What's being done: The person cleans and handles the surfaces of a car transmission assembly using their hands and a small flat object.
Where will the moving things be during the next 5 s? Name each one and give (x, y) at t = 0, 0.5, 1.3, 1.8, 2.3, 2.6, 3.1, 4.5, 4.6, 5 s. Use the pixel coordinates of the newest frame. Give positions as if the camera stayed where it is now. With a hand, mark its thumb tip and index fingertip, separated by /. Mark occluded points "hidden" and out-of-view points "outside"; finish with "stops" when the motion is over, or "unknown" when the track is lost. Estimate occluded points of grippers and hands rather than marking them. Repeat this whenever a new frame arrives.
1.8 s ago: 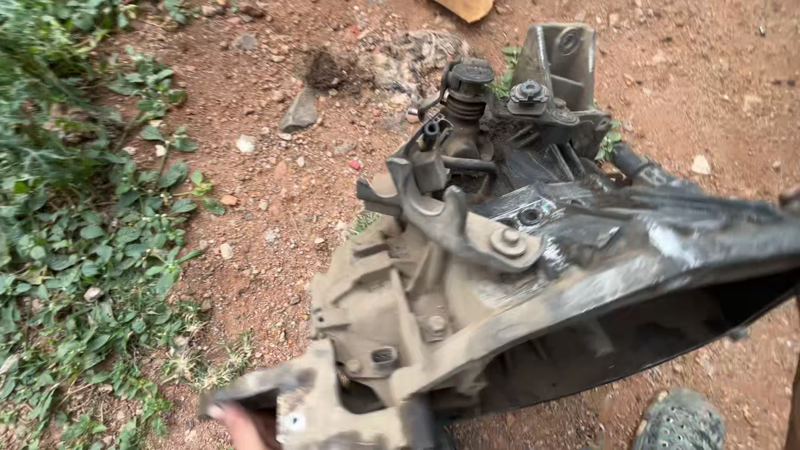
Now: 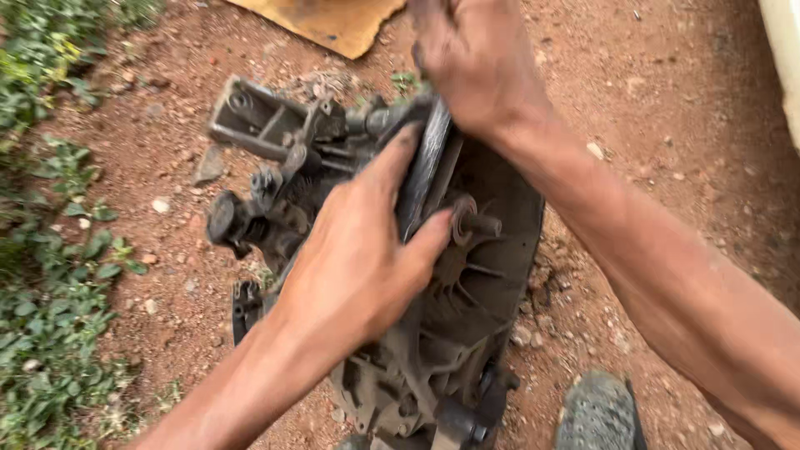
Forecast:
grey metal car transmission housing: (419, 275) (423, 242) (391, 253) (377, 232) (390, 241) (382, 253) (392, 253) (407, 232) (407, 230) (406, 240)
small flat metal scraper blade: hidden hidden (557, 144) (558, 133) (538, 152) (523, 173) (553, 181) (547, 169) (536, 190) (529, 236)
left hand: (431, 206)/(387, 116) (360, 229)/(291, 153) (302, 237)/(372, 98) (342, 193)/(372, 57) (352, 178)/(370, 74) (356, 161)/(365, 76) (363, 160)/(369, 78) (347, 182)/(336, 91) (346, 176)/(334, 92) (340, 170)/(333, 97)
right hand: outside/(408, 31) (501, 10)/(493, 14) (553, 156)/(557, 160) (549, 152)/(556, 162) (537, 163)/(543, 161) (533, 176)/(538, 183) (535, 215)/(545, 221) (544, 188)/(548, 180) (543, 203)/(549, 203) (538, 230)/(543, 225)

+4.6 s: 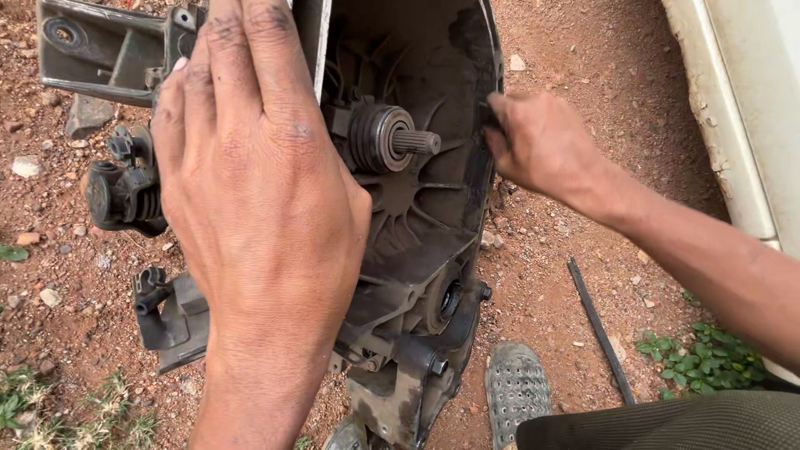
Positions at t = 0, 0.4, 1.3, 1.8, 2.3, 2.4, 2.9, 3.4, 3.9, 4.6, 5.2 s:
grey metal car transmission housing: (375, 185) (376, 197) (361, 199) (410, 183) (417, 188) (421, 189) (430, 182) (426, 177) (415, 182) (406, 181) (399, 185)
small flat metal scraper blade: (489, 116) (487, 168) (507, 133) (530, 187) (514, 218) (526, 219) (542, 129) (508, 116) (508, 133) (509, 149) (505, 153)
left hand: (280, 124)/outside (271, 116)/(240, 2) (263, 121)/(243, 35) (277, 131)/(243, 15) (267, 148)/(230, 44) (272, 148)/(241, 41) (288, 147)/(270, 44) (282, 137)/(269, 26) (281, 121)/(252, 30) (276, 129)/(241, 58) (261, 133)/(229, 84)
right hand: (497, 130)/(503, 129) (496, 161)/(499, 154) (505, 158)/(505, 154) (521, 196)/(517, 188) (509, 226)/(505, 216) (515, 216)/(511, 204) (539, 136)/(529, 131) (521, 123)/(522, 129) (522, 119)/(528, 134) (519, 153)/(517, 165) (514, 164)/(516, 180)

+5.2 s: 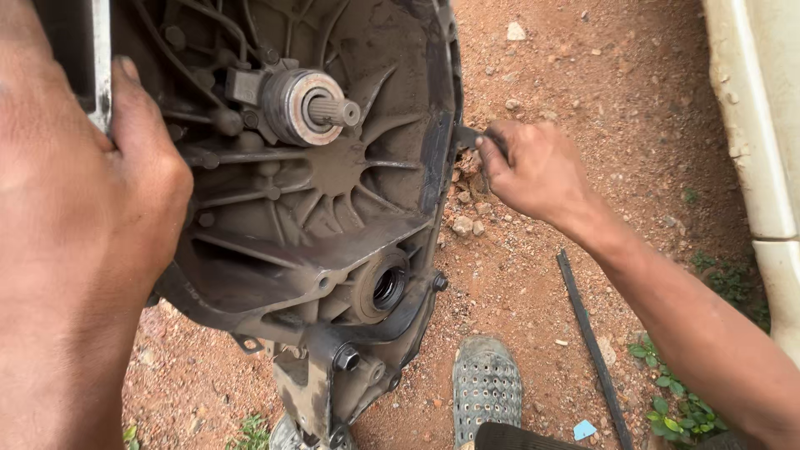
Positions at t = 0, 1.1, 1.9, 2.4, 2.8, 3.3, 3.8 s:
grey metal car transmission housing: (302, 165) (305, 167) (288, 177) (266, 185) (264, 184) (241, 190) (224, 195)
small flat metal scraper blade: (478, 138) (484, 138) (471, 87) (477, 56) (465, 46) (467, 8) (436, 6)
left hand: (106, 98)/(40, 35) (99, 105)/(68, 50) (87, 100)/(18, 11) (94, 90)/outside (81, 83)/outside (77, 108)/outside (77, 110)/outside
right hand: (487, 150)/(491, 169) (490, 137)/(495, 157) (480, 98)/(494, 120) (481, 76)/(502, 95) (467, 60)/(487, 87) (482, 34)/(497, 50) outside/(497, 22)

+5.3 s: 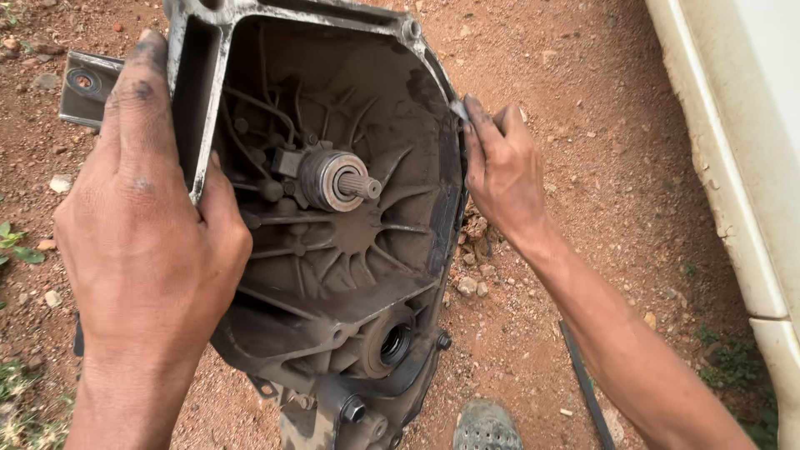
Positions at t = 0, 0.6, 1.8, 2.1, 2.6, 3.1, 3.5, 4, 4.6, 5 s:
grey metal car transmission housing: (325, 225) (330, 233) (300, 233) (299, 236) (290, 237) (296, 235) (297, 244) (284, 250) (237, 283) (236, 290)
small flat metal scraper blade: (461, 112) (448, 79) (415, 55) (390, 45) (390, 38) (394, 48) (369, 37) (291, 27) (258, 37) (226, 60)
left hand: (201, 160)/(143, 50) (216, 186)/(148, 65) (218, 197)/(153, 69) (214, 199)/(146, 64) (216, 198)/(143, 64) (215, 200)/(148, 66) (220, 199)/(148, 70) (184, 144)/(171, 83) (174, 212)/(142, 143) (182, 207)/(153, 135)
right hand: (467, 145)/(468, 115) (459, 112)/(458, 77) (408, 74)/(404, 38) (377, 72)/(366, 27) (385, 72)/(377, 31) (387, 80)/(383, 42) (325, 48)/outside (302, 53)/outside (250, 54)/(266, 42) (218, 78)/(233, 74)

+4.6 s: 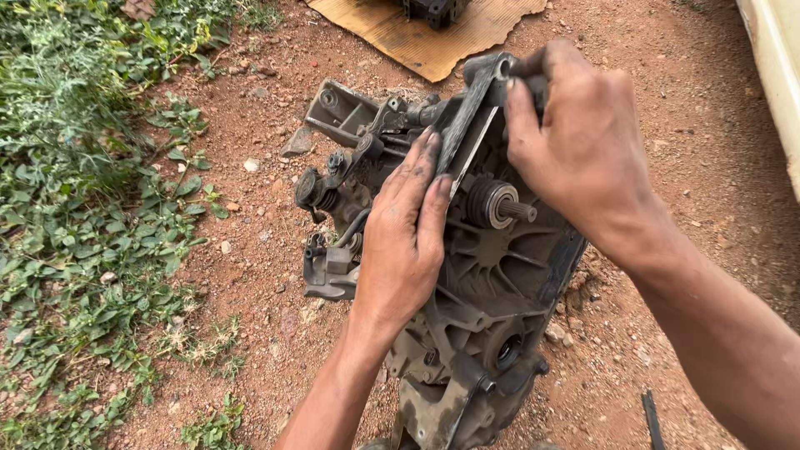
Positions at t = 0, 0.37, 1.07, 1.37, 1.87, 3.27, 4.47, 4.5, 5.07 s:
grey metal car transmission housing: (460, 244) (456, 249) (458, 247) (457, 242) (459, 243) (475, 230) (488, 195) stops
small flat metal scraper blade: (525, 90) (516, 100) (508, 149) (523, 170) (483, 249) (551, 273) (545, 283) (545, 284) (537, 281)
left hand: (442, 185)/(433, 138) (449, 183)/(439, 135) (433, 185)/(437, 140) (426, 187)/(435, 148) (429, 185)/(433, 149) (447, 195)/(423, 148) (435, 198)/(432, 145) stops
right hand: (519, 99)/(524, 94) (510, 109)/(509, 108) (495, 124)/(494, 132) (518, 191)/(520, 172) (481, 259)/(476, 252) (561, 277)/(551, 276) (547, 293)/(541, 280) (544, 293)/(536, 279) (529, 290)/(523, 281)

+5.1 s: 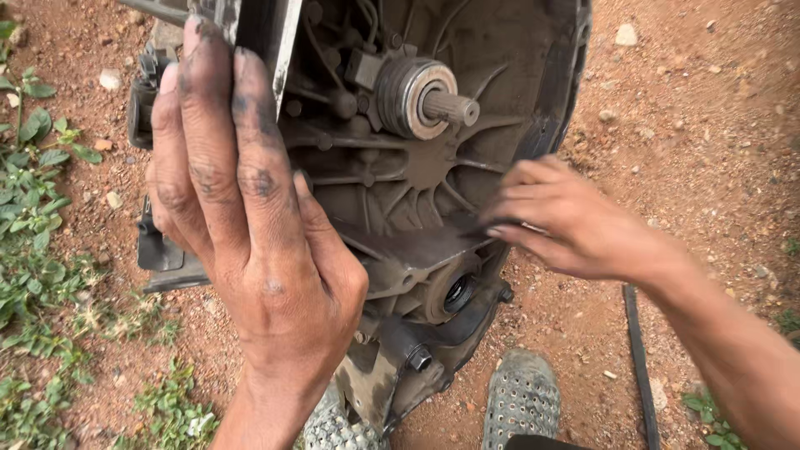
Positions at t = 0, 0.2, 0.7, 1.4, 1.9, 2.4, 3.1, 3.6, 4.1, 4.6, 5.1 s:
grey metal car transmission housing: (385, 160) (385, 159) (369, 30) (298, 92) (325, 180) (363, 105) (345, 127) (341, 122) (347, 122) (373, 151) (399, 184)
small flat metal scraper blade: (498, 226) (484, 213) hidden hidden (465, 183) (424, 199) (470, 193) (458, 215) (456, 224) (537, 264) (513, 256)
left hand: (288, 171)/(252, 76) (285, 180)/(247, 93) (477, 162)/(443, 43) (416, 199)/(386, 104) (250, 208)/(211, 88) (272, 153)/(261, 67) (278, 163)/(279, 79) (271, 161)/(272, 77) (273, 177)/(268, 79) (273, 180)/(251, 73) (268, 201)/(252, 92)
right hand: (487, 240)/(480, 226) (485, 236)/(488, 220) (408, 176)/(423, 158) (417, 161)/(434, 160) (457, 215)/(482, 211) (446, 216)/(489, 228) (439, 222)/(462, 239) (455, 232)/(474, 248) (466, 237)/(499, 258) (525, 271)/(526, 248) (509, 263)/(515, 243)

